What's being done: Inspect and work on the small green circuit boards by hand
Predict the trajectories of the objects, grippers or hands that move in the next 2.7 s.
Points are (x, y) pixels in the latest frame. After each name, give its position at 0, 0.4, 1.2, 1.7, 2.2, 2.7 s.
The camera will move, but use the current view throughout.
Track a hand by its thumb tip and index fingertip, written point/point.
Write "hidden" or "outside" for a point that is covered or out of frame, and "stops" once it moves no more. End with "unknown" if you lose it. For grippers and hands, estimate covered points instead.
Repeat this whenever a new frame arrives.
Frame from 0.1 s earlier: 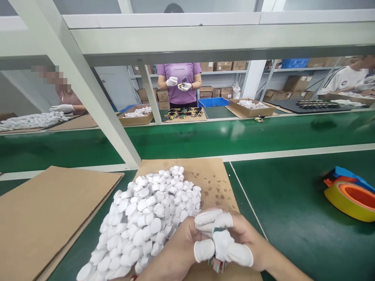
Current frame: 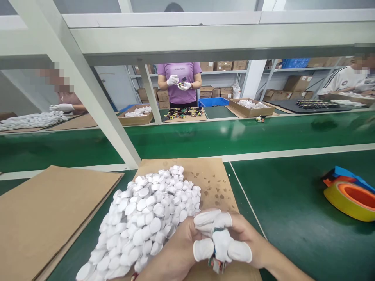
small green circuit board: (218, 248) (220, 249) (224, 247) (224, 247) (222, 250) (227, 253)
soft white pad: (221, 243) (225, 247) (226, 240) (227, 242) (226, 250) (230, 266)
left hand: (225, 250)/(223, 239) (227, 261)/(226, 242) (235, 260)/(233, 231) (230, 253)/(225, 232) (223, 257)/(224, 226) outside/(223, 238)
right hand: (225, 251)/(205, 234) (226, 269)/(213, 255) (223, 248)/(212, 254) (230, 255)/(204, 243) outside/(198, 240) (244, 275)/(215, 272)

